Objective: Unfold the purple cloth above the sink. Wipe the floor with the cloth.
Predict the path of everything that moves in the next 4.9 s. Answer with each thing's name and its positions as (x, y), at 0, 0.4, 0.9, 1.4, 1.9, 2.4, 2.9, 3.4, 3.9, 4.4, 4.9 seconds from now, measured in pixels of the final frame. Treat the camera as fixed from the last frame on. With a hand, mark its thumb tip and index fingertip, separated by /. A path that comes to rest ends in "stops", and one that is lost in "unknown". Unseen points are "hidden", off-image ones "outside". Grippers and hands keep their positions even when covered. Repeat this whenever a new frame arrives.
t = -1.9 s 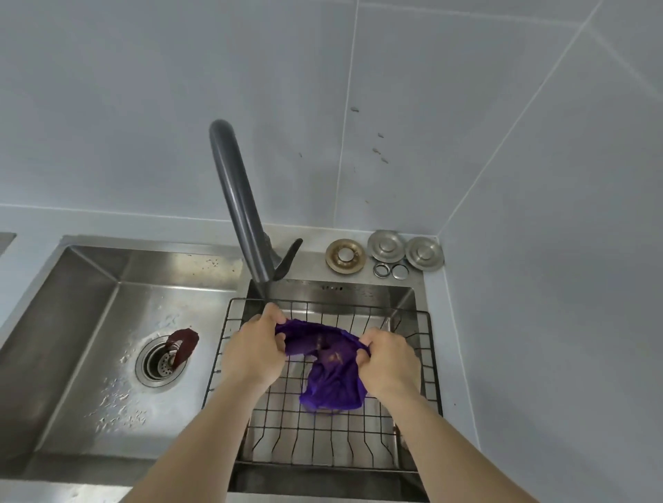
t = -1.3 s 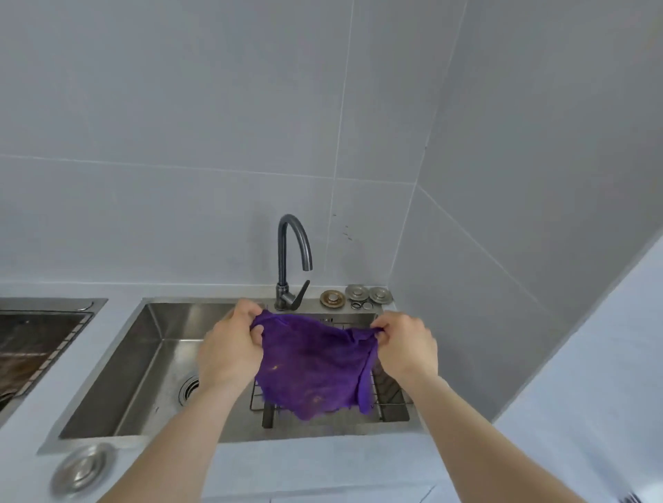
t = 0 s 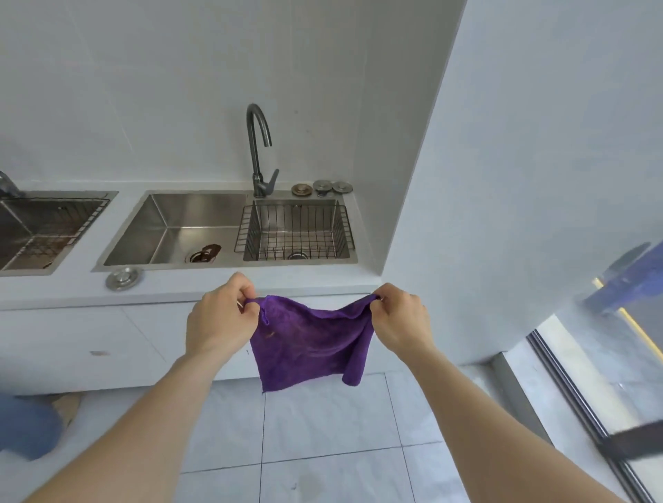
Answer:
purple cloth: (311, 340) (314, 405) (291, 465) outside outside (304, 492) (305, 443) (301, 458) (304, 477) (313, 435) (298, 443)
left hand: (245, 306)/(249, 301) (254, 389)/(259, 383) (247, 461)/(247, 457) outside (277, 492)/(276, 490) (274, 482)/(268, 463) stops
right hand: (382, 304)/(373, 307) (375, 382)/(371, 392) (338, 469)/(330, 473) outside (340, 477)/(335, 472) (289, 496)/(297, 472) (298, 437)/(300, 424) (308, 446)/(309, 457) (290, 484)/(294, 461) (317, 428)/(319, 419) (287, 446)/(290, 432)

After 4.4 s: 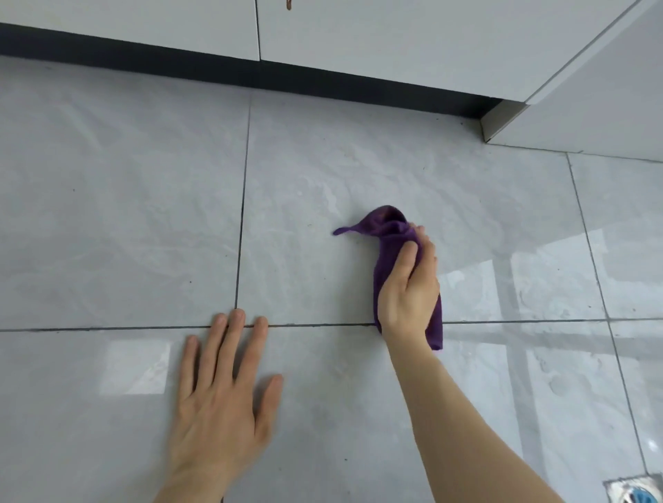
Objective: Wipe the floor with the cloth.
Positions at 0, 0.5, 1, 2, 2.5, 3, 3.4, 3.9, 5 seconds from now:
purple cloth: (397, 264) (348, 282) (352, 407) (362, 361) (350, 372) (349, 364) (378, 278) (355, 401) (359, 418)
left hand: (270, 377)/(252, 323) (268, 378)/(250, 324) (271, 374)/(251, 321) (269, 372)/(252, 319) (270, 368)/(255, 315) (268, 377)/(252, 321) (268, 376)/(252, 321) (269, 377)/(251, 321) (317, 477)/(356, 421)
right hand: (416, 247)/(415, 227) (316, 284)/(323, 250) (313, 422)/(315, 374) (345, 321)/(364, 329) (357, 347)/(409, 320) (324, 362)/(353, 314) (371, 293)/(396, 241) (349, 418)/(353, 365) (376, 450)/(367, 400)

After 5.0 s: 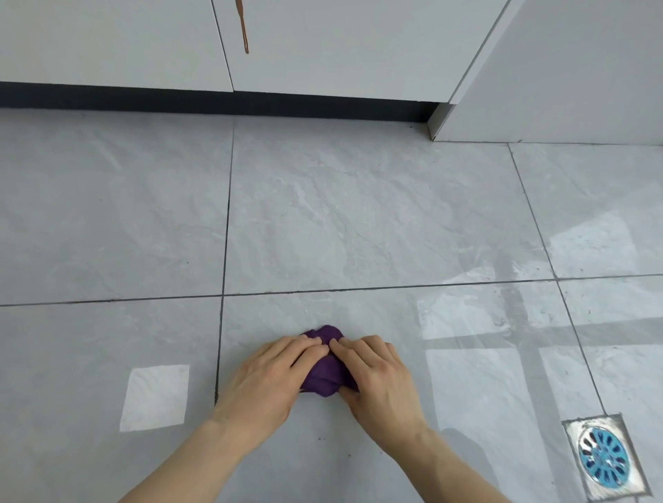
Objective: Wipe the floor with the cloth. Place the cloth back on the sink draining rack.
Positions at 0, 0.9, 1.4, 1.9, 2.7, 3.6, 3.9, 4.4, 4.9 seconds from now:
purple cloth: (326, 363) outside hidden hidden hidden hidden hidden hidden hidden
left hand: (292, 412)/(322, 363) outside unknown
right hand: (343, 391)/(333, 347) outside unknown

